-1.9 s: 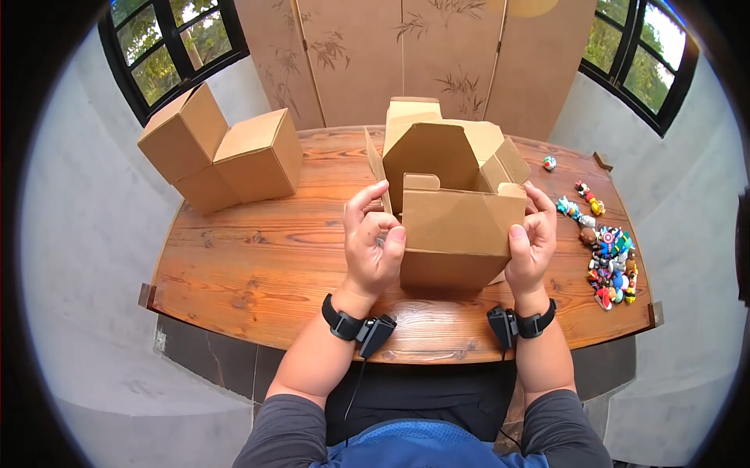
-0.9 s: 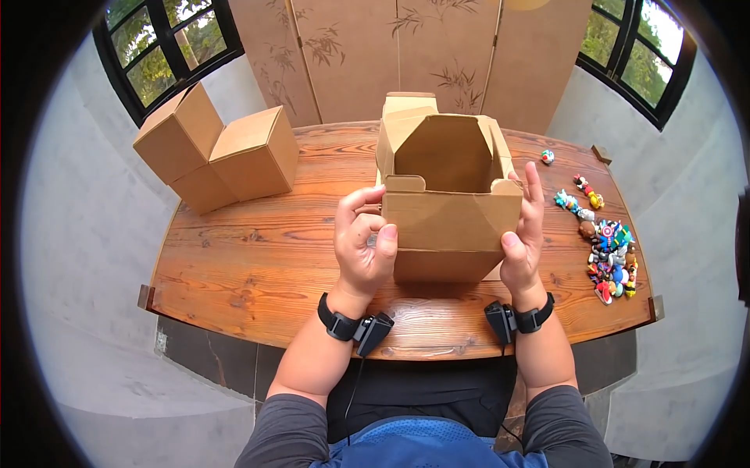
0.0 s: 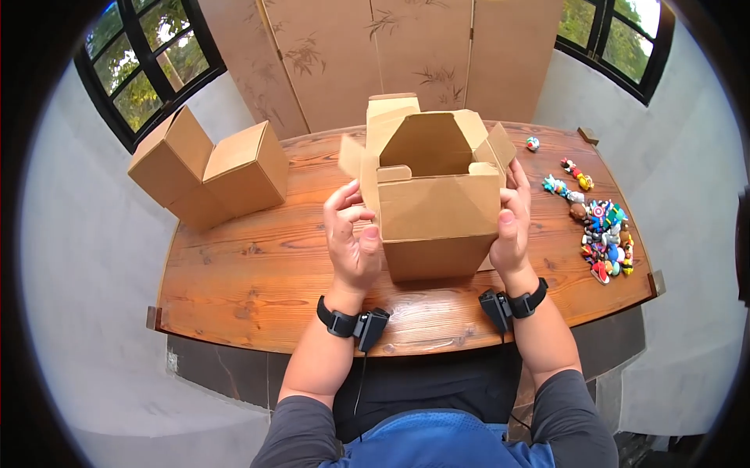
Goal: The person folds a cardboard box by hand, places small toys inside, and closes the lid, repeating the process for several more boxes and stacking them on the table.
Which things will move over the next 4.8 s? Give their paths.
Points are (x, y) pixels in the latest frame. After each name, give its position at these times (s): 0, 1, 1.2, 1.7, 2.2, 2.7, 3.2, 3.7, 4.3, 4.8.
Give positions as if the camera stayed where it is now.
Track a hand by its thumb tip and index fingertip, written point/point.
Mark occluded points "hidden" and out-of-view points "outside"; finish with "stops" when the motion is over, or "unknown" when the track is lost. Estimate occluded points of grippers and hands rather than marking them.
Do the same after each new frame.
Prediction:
brown cardboard box: (436, 205) (457, 210) (454, 207) (445, 200) (445, 212) (452, 219) (448, 220) (451, 229) (451, 232) (449, 235)
left hand: (374, 228)/(371, 214) (411, 199)/(373, 165) (404, 197)/(382, 175) (396, 158)/(386, 161) (380, 178)/(371, 178) (407, 219)/(395, 181) (416, 215)/(387, 169) (435, 186)/(421, 166) (432, 195)/(438, 166) (442, 188)/(437, 175)
right hand: (507, 211)/(485, 192) (504, 187)/(517, 184) (506, 187)/(516, 185) (491, 183)/(505, 188) (490, 198)/(508, 186) (477, 195)/(466, 132) (479, 186)/(477, 132) (469, 202)/(473, 169) (468, 209)/(470, 176) (471, 215)/(469, 182)

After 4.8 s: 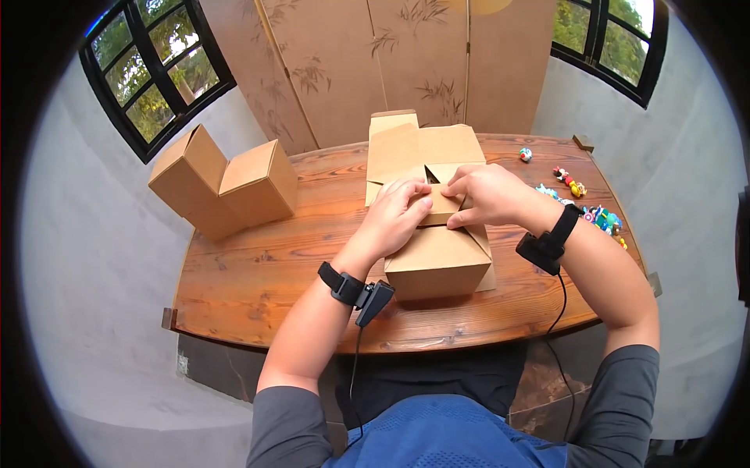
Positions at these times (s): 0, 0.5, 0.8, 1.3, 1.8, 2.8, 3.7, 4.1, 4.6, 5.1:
brown cardboard box: (435, 243) (435, 243) (435, 243) (437, 241) (437, 244) (436, 237) (437, 226) (438, 227) (425, 226) (430, 227)
left hand: (426, 203)/(424, 190) (427, 207)/(425, 193) (424, 202)/(425, 194) (422, 185)/(424, 190) (424, 188)/(424, 192) (362, 194)/(387, 187) (416, 247)/(377, 209) (411, 248)/(377, 210) (354, 232)/(349, 202) (374, 203)/(381, 208)
right hand: (453, 225)/(453, 195) (452, 216)/(451, 199) (452, 214)/(451, 202) (452, 209)/(450, 198) (451, 231)/(450, 204) (514, 162)/(485, 168) (468, 233)/(485, 214) (483, 225)/(488, 194) (479, 225)/(486, 204) (477, 226)/(474, 224)

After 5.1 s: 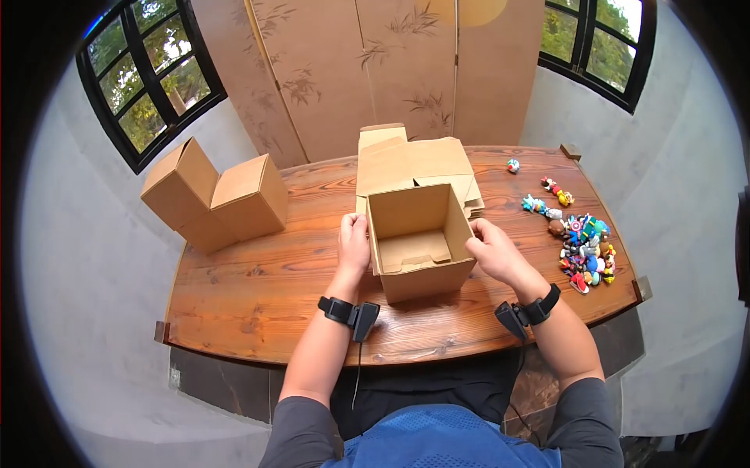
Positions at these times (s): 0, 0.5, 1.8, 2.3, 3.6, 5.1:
brown cardboard box: (420, 241) (420, 243) (422, 242) (421, 247) (416, 254) (438, 286)
gray and brown toy figures: (554, 221) (554, 221) (531, 199) (430, 225) (413, 271) (413, 271)
left hand: (364, 217)/(371, 222) (370, 218)/(391, 210) (360, 224)/(377, 218) (354, 227)/(377, 215) (361, 227)/(364, 202) (385, 260)/(392, 239)
right hand: (466, 239)/(463, 237) (462, 235)/(461, 233) (533, 210)/(527, 182) (436, 243)/(417, 207) (444, 228)/(446, 208) (460, 259)/(464, 229)

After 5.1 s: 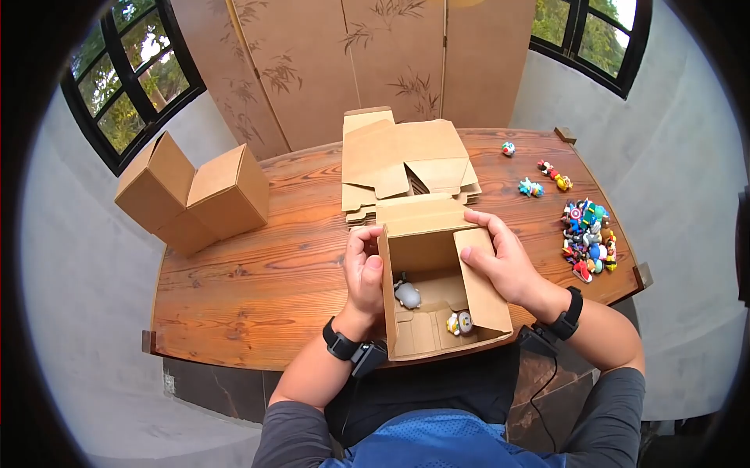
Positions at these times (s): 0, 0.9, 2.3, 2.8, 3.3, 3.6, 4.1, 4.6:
brown cardboard box: (439, 284) (418, 257) (416, 272) (414, 267) (415, 263) (412, 261) (405, 266) (411, 263)
left hand: (379, 258)/(385, 232) (359, 230)/(354, 198) (388, 295)/(391, 264) (384, 300)/(394, 259) (405, 255)/(384, 205) (409, 248)/(384, 199) (408, 247)/(382, 200) (372, 270)/(347, 229)
right hand: (463, 252)/(465, 218) (461, 234)/(439, 173) (459, 277)/(452, 262) (453, 284)/(428, 237) (426, 265)/(418, 204) (417, 264)/(415, 200) (409, 300)/(411, 223) (451, 254)/(446, 197)

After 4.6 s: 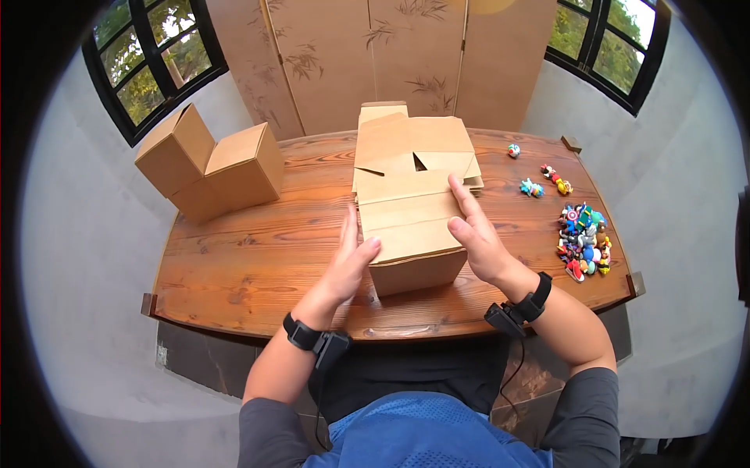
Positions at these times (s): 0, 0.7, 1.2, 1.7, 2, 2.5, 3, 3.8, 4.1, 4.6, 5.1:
brown cardboard box: (411, 236) (415, 237) (375, 225) (237, 119) (221, 125) stops
left hand: (375, 239)/(356, 204) (392, 251)/(364, 209) (351, 285)/(342, 243) (214, 162)/(210, 149) (199, 156)/(200, 150) (202, 170)/(199, 179) (283, 157)/(286, 158) (372, 197)/(358, 187) (365, 192)/(354, 186) (370, 209)/(370, 195) (372, 205)/(357, 179)
right hand: (447, 225)/(448, 179) (444, 235)/(452, 187) (403, 288)/(403, 248) (255, 153)/(262, 114) (233, 152)/(248, 116) (247, 163)/(264, 128) (425, 159)/(436, 140) (467, 185)/(477, 169) (467, 187)/(476, 166) (449, 199)/(457, 168) (443, 205)/(454, 170)

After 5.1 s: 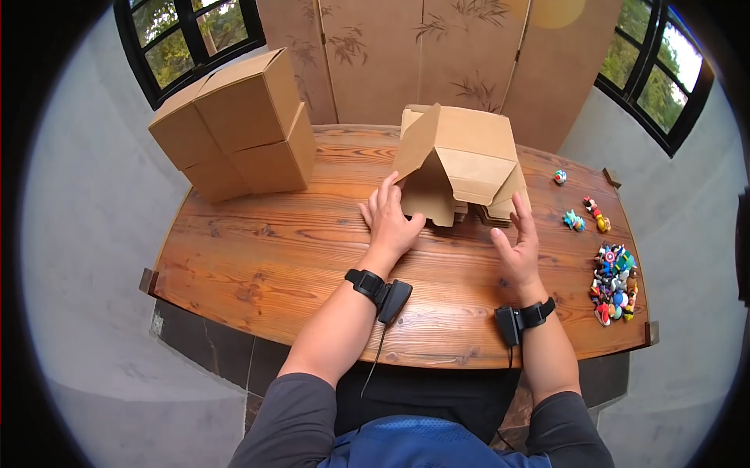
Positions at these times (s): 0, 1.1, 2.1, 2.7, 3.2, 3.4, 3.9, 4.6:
brown cardboard box: (461, 161) (454, 171) (492, 197) (478, 214) (473, 220) (469, 219) (467, 214) (468, 237)
left hand: (414, 215)/(401, 183) (398, 202)/(395, 177) (432, 277)/(432, 191) (451, 260)/(452, 202) (430, 227)/(427, 199) (425, 222)/(426, 201) (415, 210)/(416, 190) (436, 233)/(418, 240)
right hand: (495, 230)/(513, 195) (502, 223)/(514, 196) (547, 252)/(540, 248) (523, 247)/(517, 225) (536, 241)/(525, 221) (535, 237)/(537, 209) (524, 235)/(535, 196) (523, 222)/(529, 169)

